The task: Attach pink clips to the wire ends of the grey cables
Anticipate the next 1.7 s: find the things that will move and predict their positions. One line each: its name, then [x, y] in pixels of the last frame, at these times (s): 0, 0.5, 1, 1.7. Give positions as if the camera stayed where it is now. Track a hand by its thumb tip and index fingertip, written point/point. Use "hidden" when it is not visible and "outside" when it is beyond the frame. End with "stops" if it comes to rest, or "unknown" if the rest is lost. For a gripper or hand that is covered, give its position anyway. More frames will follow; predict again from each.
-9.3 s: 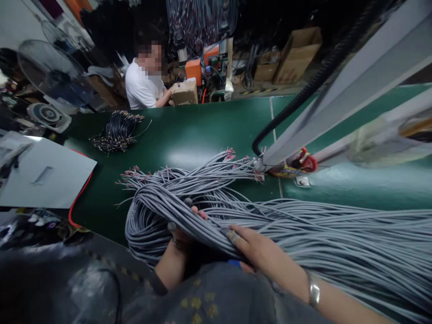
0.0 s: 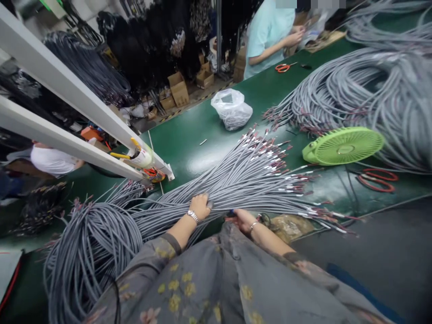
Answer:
bundle of long grey cables: [182, 205] [189, 217] [184, 215] [186, 219]
left hand: [210, 202]/[208, 197] [217, 239]/[215, 235] [209, 215]/[206, 208] [202, 230]/[207, 218]

